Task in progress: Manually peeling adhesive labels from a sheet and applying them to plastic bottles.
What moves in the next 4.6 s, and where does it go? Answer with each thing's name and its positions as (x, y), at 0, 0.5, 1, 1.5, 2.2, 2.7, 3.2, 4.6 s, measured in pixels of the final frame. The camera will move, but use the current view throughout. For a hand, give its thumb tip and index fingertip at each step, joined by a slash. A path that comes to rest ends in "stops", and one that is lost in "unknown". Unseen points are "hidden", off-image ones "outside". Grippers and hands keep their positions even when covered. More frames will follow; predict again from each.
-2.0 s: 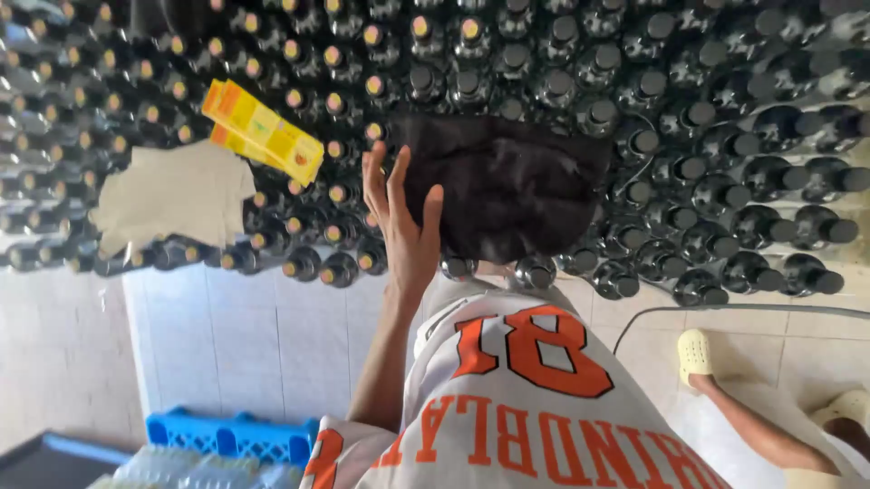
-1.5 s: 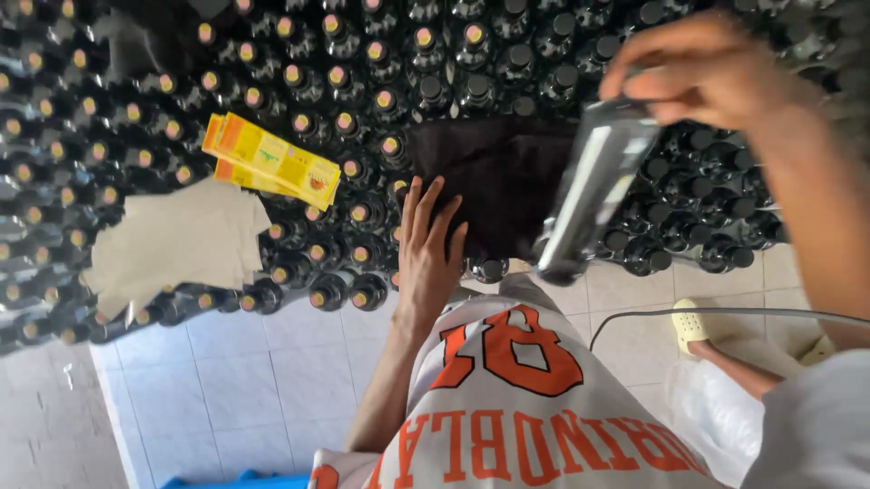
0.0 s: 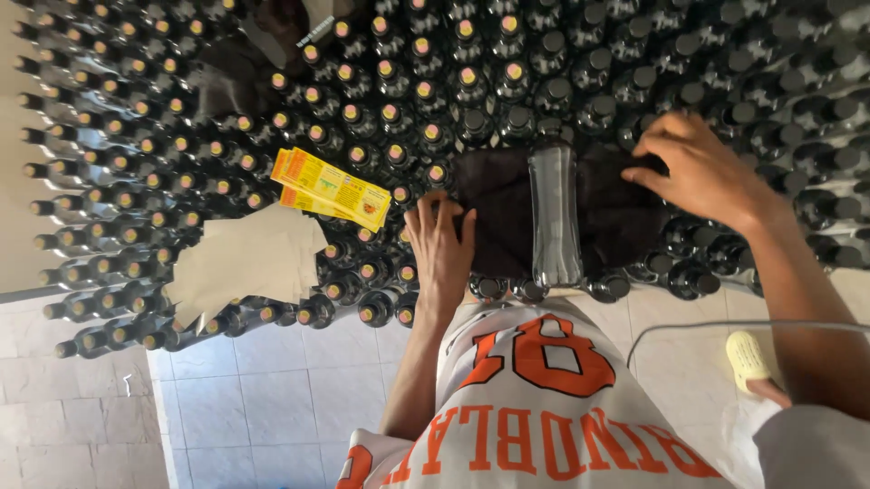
yellow adhesive label: (336, 186) (336, 186) (336, 186) (336, 186) (336, 186) (336, 186) (336, 182) (548, 170)
left hand: (470, 213)/(458, 217) (496, 198)/(482, 205) (526, 196)/(534, 197) (520, 197)/(523, 205) (549, 176)/(548, 180) (462, 213)/(464, 214) (382, 220)/(374, 208) (503, 225)/(488, 211)
right hand: (630, 185)/(637, 160) (607, 190)/(597, 190) (605, 193)/(593, 184) (595, 200)/(591, 189) (565, 180)/(569, 168) (637, 199)/(632, 188) (640, 185)/(629, 185) (607, 239)/(614, 214)

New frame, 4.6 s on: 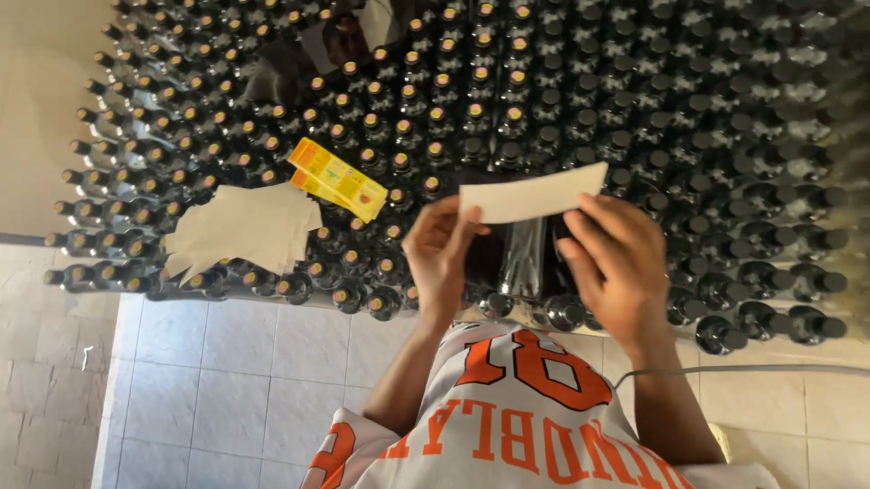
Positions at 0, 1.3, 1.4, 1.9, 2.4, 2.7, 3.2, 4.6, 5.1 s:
yellow adhesive label: (533, 196) (540, 257) (561, 260) (579, 246) (485, 256) (491, 241) (569, 200) (546, 249) (541, 253)
white label backing strip: hidden hidden hidden hidden (426, 245) (290, 230) (255, 207) hidden hidden
left hand: (477, 211)/(468, 199) (537, 229)/(519, 192) (561, 248)/(542, 204) (553, 292)/(569, 235) (399, 218)/(442, 224) (221, 222)/(241, 206) (270, 229)/(264, 213) (508, 245)/(510, 234) (508, 248)/(503, 250)
right hand: (562, 238)/(569, 214) (634, 265)/(633, 246) (600, 260)/(603, 239) (566, 271)/(573, 264) (498, 270)/(498, 262) (557, 248)/(563, 238) (596, 229)/(602, 214) (571, 267)/(575, 255) (560, 256)/(566, 259)

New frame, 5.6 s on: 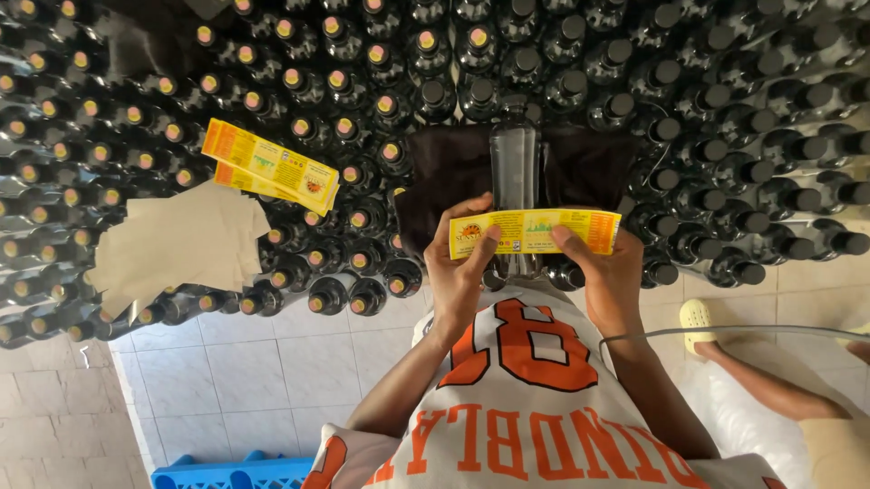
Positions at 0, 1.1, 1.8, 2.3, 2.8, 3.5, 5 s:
clear plastic bottle with black cap: (515, 187) (515, 187) (515, 187) (515, 187) (515, 187) (548, 164) (525, 202)
yellow adhesive label: (534, 231) (529, 188) (528, 189) (528, 190) (529, 193) (556, 189) (555, 252)
left hand: (501, 228)/(488, 203) (493, 187)/(484, 161) (492, 185)/(485, 162) (492, 187)/(483, 163) (494, 186)/(482, 161) (521, 183)/(505, 143) (479, 209)/(491, 173)
right hand: (547, 226)/(555, 220) (534, 179)/(548, 179) (534, 179)/(549, 176) (533, 181)/(549, 179) (539, 190)/(555, 190) (547, 256)/(549, 172) (507, 259)/(558, 210)

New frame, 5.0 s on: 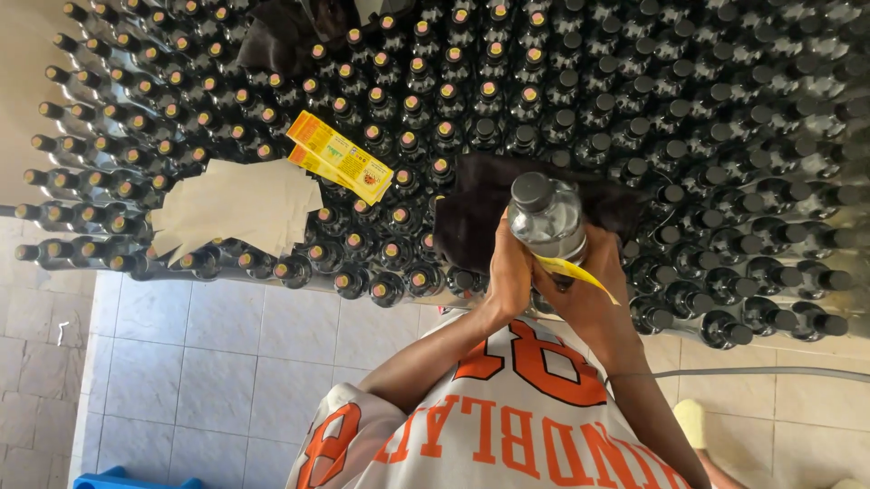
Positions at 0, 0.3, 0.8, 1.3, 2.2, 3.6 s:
clear plastic bottle with black cap: (548, 224) (547, 220) (552, 214) (556, 237) (586, 223) (640, 237)
yellow adhesive label: (568, 269) (571, 265) (571, 232) (563, 257) (582, 250) (644, 253)
left hand: (508, 222)/(522, 197) (504, 216)/(527, 192) (563, 232)/(516, 160) (566, 268)/(565, 195) (593, 275)/(569, 204) (657, 254)/(656, 226)
right hand: (526, 266)/(576, 230) (523, 272)/(577, 231) (546, 282)/(572, 226) (550, 305)/(560, 252) (559, 290)/(603, 240) (612, 291)/(672, 257)

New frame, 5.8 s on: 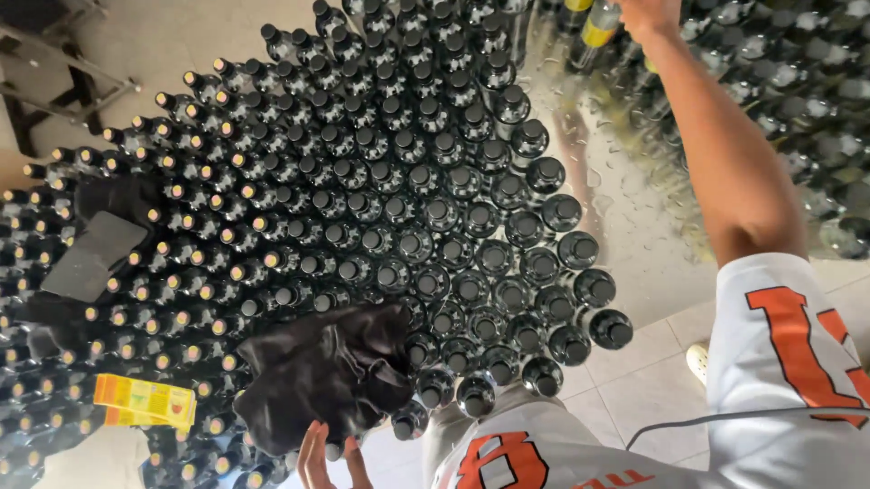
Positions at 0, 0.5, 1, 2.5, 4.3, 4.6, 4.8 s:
clear plastic bottle with black cap: hidden hidden (527, 18) (325, 401) (285, 432) stops
left hand: (351, 438)/(319, 430) (357, 425)/(329, 414) (361, 427)/(342, 411) (277, 482)/(271, 456) outside outside/(273, 464) outside

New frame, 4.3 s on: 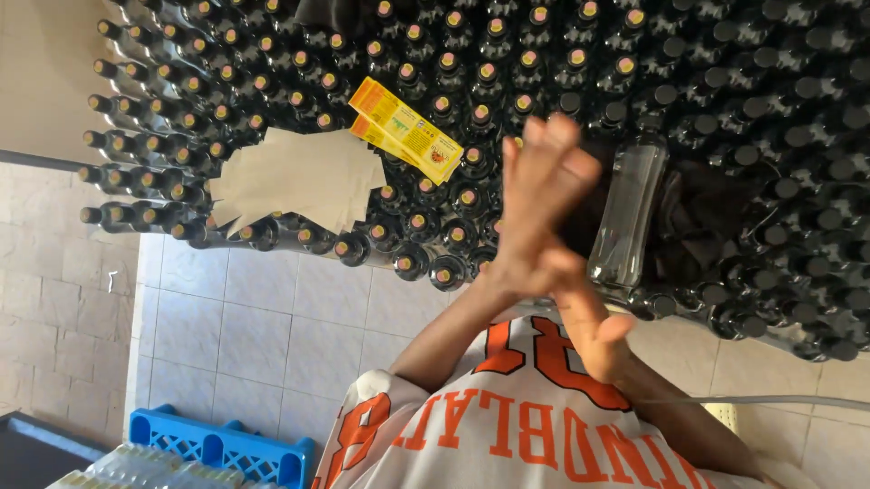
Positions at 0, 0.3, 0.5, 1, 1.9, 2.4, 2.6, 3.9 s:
yellow adhesive label: (406, 128) (406, 128) (406, 128) (402, 126) (534, 178) (683, 256) (675, 254) (714, 268)
left hand: (578, 261)/(593, 167) (569, 258)/(622, 226) (593, 261)/(618, 201) (434, 182)/(435, 158) (496, 196)/(500, 188) (636, 237)/(634, 225) (658, 247)/(656, 236) (695, 310)/(718, 254)
right hand: (636, 323)/(544, 266) (602, 272)/(607, 167) (701, 201)/(693, 134) (639, 238)/(638, 210) (636, 241)/(654, 207) (644, 250)/(662, 223) (676, 246)/(680, 230) (668, 291)/(671, 281)

